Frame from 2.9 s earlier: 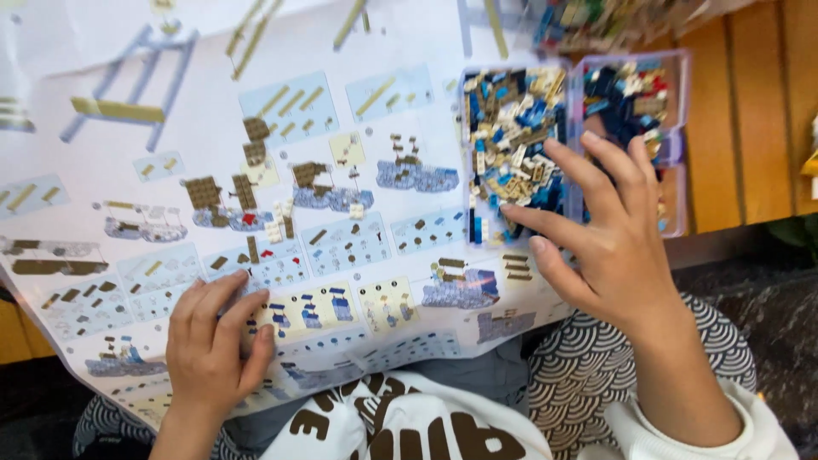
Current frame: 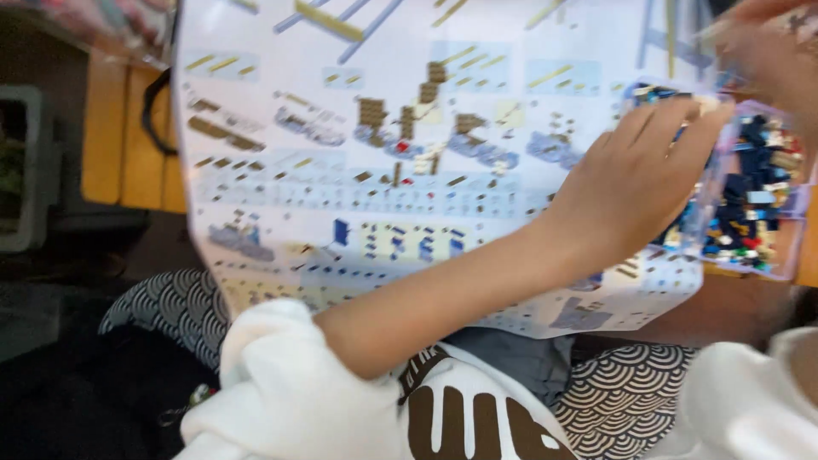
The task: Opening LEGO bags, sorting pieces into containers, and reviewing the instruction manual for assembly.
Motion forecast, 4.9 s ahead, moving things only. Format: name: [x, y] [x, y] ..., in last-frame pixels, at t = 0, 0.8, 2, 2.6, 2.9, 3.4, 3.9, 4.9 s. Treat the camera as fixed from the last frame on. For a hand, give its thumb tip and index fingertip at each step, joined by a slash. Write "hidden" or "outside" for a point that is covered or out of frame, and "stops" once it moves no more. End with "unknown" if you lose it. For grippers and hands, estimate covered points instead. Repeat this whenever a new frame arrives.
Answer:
left hand: [668, 161]/[714, 112] [316, 236]/[318, 220] [282, 239]/[242, 196] [273, 245]/[236, 199] [286, 245]/[253, 196] [302, 246]/[262, 198] [305, 238]/[260, 194] [279, 249]/[232, 206]
right hand: [653, 57]/[658, 55] [508, 178]/[506, 157] [482, 161]/[483, 142] [484, 155]/[484, 141] [494, 152]/[491, 148] outside outside [709, 222]/[691, 215]

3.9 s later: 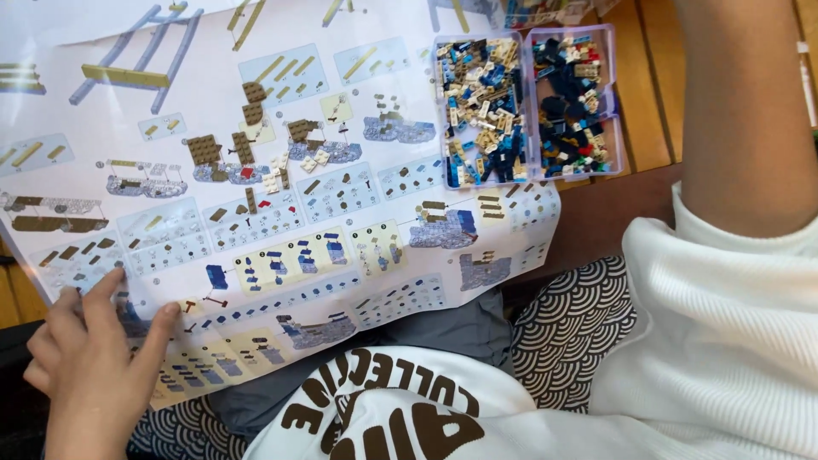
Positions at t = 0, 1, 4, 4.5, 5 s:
clear plastic bag of LEGO pieces: [550, 10] [550, 10] [450, 177] [429, 238] [416, 263]
left hand: [172, 303]/[112, 276] [169, 321]/[103, 297] [272, 313]/[285, 244] [243, 360]/[251, 303] [252, 370]/[257, 318]
right hand: [584, 1]/[575, 1] [522, 151]/[509, 150] unknown

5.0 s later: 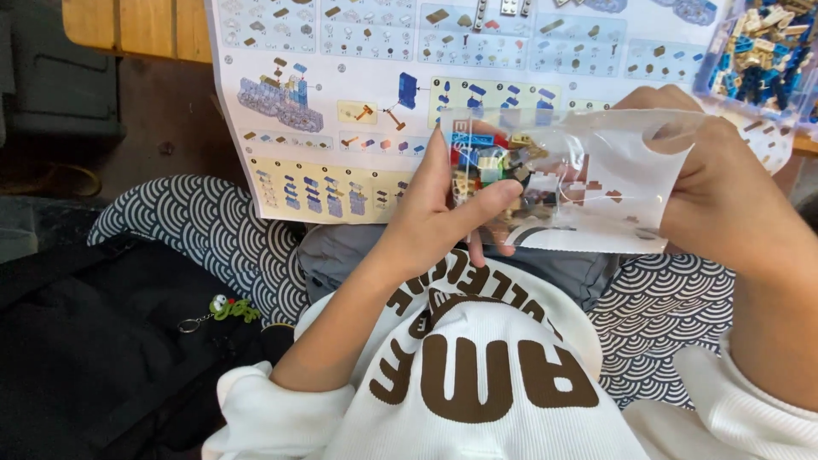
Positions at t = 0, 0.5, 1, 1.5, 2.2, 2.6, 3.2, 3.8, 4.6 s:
clear plastic bag of LEGO pieces: [569, 179] [561, 180] [566, 181] [574, 182] [572, 191] [539, 187] [472, 161] [417, 172] [513, 111]
tiny white LEGO piece: hidden hidden hidden hidden hidden hidden [598, 112] [589, 55] hidden
left hand: [511, 190]/[500, 145] [506, 183]/[492, 140] [500, 190]/[501, 138] [485, 192]/[507, 125] [490, 193]/[511, 138] [456, 186]/[478, 134] [387, 182]/[400, 130] [361, 187]/[373, 145] [440, 164]/[439, 118]
right hand: [591, 192]/[597, 194] [565, 202]/[573, 171] [588, 208]/[611, 176] [591, 201]/[582, 181] [583, 207]/[591, 184] [568, 184]/[582, 190] [594, 108]/[577, 112] [586, 55]/[600, 37] [604, 27]/[592, 14]

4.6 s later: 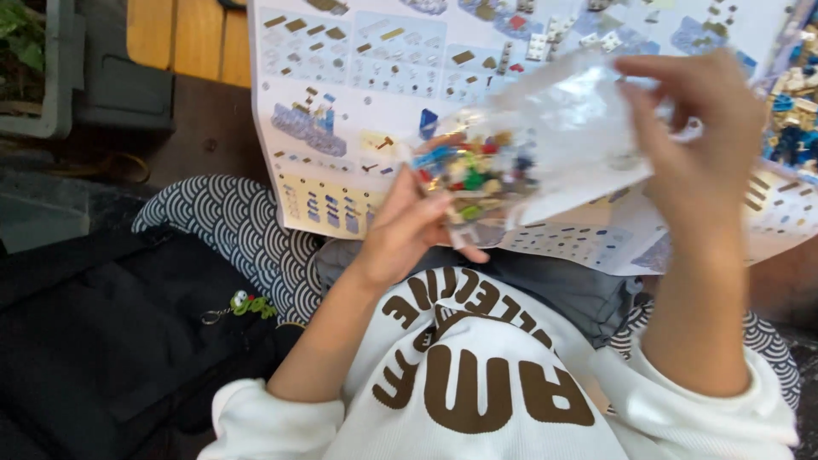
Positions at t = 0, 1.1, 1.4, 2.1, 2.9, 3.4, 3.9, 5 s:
clear plastic bag of LEGO pieces: [530, 153] [560, 185] [590, 191] [626, 119] [678, 112] [733, 98] [734, 78] [523, 185]
left hand: [453, 200]/[458, 153] [479, 214]/[495, 184] [514, 214]/[538, 180] [588, 145]/[618, 114] [654, 101]/[690, 87] [682, 87]/[730, 80] [638, 100]/[702, 74] [425, 185]/[458, 148]
right hand: [632, 79]/[619, 66] outside unknown

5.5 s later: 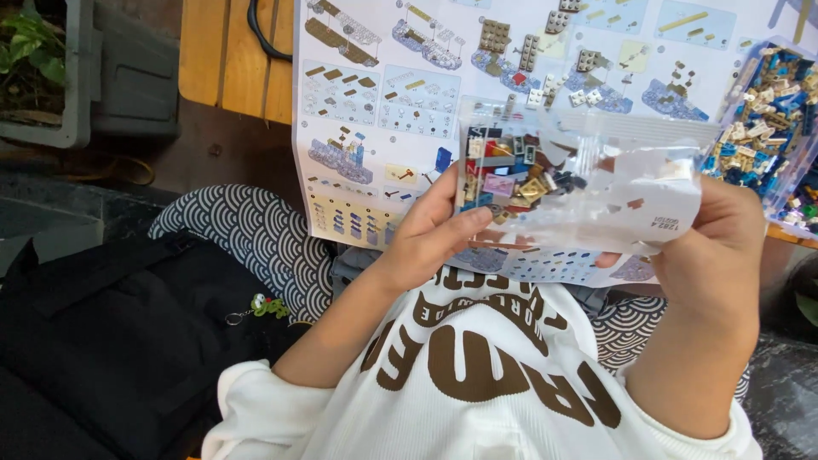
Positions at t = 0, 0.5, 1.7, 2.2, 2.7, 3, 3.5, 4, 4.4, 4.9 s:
clear plastic bag of LEGO pieces: [578, 179] [580, 184] [562, 204] [556, 204] [502, 193] [491, 183] [518, 185] [551, 184] [547, 187] [520, 204]
left hand: [481, 212]/[495, 155] [468, 211]/[498, 177] [503, 212]/[503, 147] [501, 212]/[505, 150] [451, 200]/[435, 156] [442, 191]/[439, 143] [455, 195]/[456, 136] [448, 194]/[472, 132] [452, 192]/[476, 140] [458, 197]/[445, 175]
right hand: [625, 229]/[617, 201] [626, 211]/[620, 193] [593, 250]/[589, 221] [574, 230]/[569, 202] [510, 210]/[509, 191] [507, 205]/[500, 176] [544, 209]/[559, 218] [591, 206]/[585, 177] [587, 216]/[575, 191] [599, 214]/[585, 200]

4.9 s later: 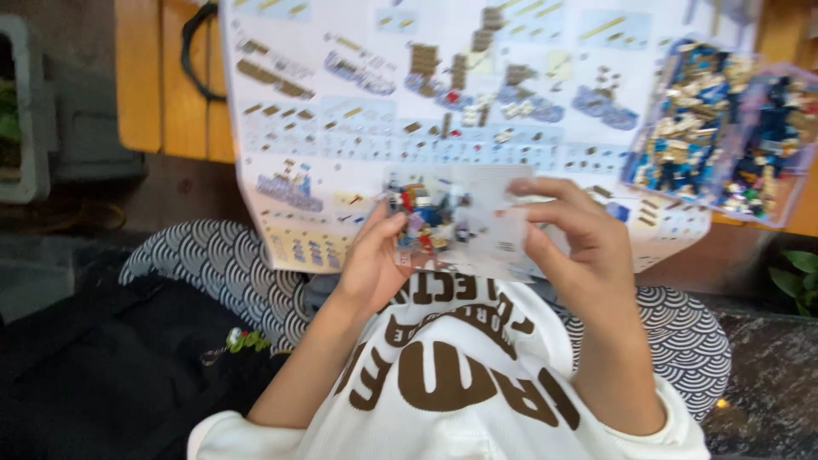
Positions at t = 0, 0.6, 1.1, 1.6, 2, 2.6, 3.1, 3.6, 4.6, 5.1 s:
clear plastic bag of LEGO pieces: [458, 220] [699, 179] [645, 157] [261, 85] [216, 99] [250, 103] [286, 81] [414, 37] [588, 54] [627, 105]
bunch of loose brown, white and red LEGO plates: [467, 77] [467, 77] [467, 77] [467, 77] [460, 69] [412, 66] [369, 63] [377, 59] [395, 51] [395, 51]
left hand: [402, 217]/[394, 195] [615, 167]/[629, 153] [562, 190]/[552, 165] [309, 161]/[307, 130] [264, 164]/[257, 124] [285, 168]/[278, 122] [315, 154]/[306, 115] [432, 127]/[425, 98] [525, 90]/[530, 62] [545, 55]/[561, 48]
right hand: [520, 227]/[508, 213] [703, 192]/[739, 155] [707, 175]/[712, 130] [590, 137]/[605, 87] [476, 85]/[524, 22] [361, 52]/outside [387, 5]/outside outside/[549, 3] [643, 93]/[634, 80] [668, 118]/[674, 68]

